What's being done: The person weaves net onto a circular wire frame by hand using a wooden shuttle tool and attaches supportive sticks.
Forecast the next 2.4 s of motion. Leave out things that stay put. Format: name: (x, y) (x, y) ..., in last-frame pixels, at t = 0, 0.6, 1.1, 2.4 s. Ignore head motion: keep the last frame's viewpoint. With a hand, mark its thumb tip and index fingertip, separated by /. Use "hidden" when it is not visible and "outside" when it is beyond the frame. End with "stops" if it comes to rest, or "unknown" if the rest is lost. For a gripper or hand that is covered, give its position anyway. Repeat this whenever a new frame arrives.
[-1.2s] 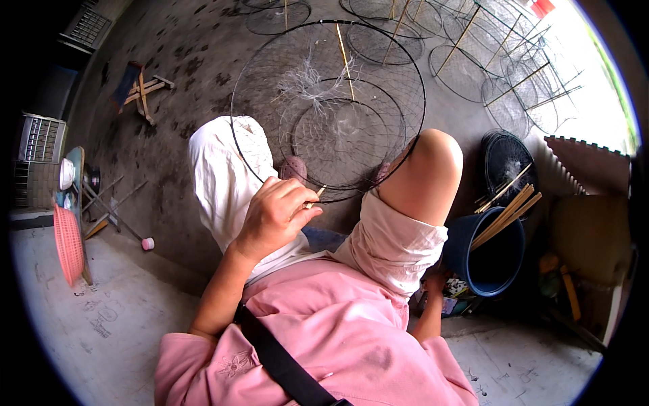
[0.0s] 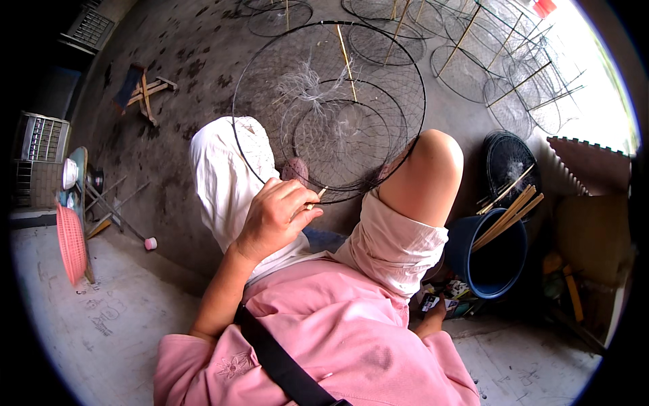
right hand: (442, 296)/(429, 311) (446, 294)/(449, 301) (417, 291)/(420, 286) (443, 292)/(443, 296)

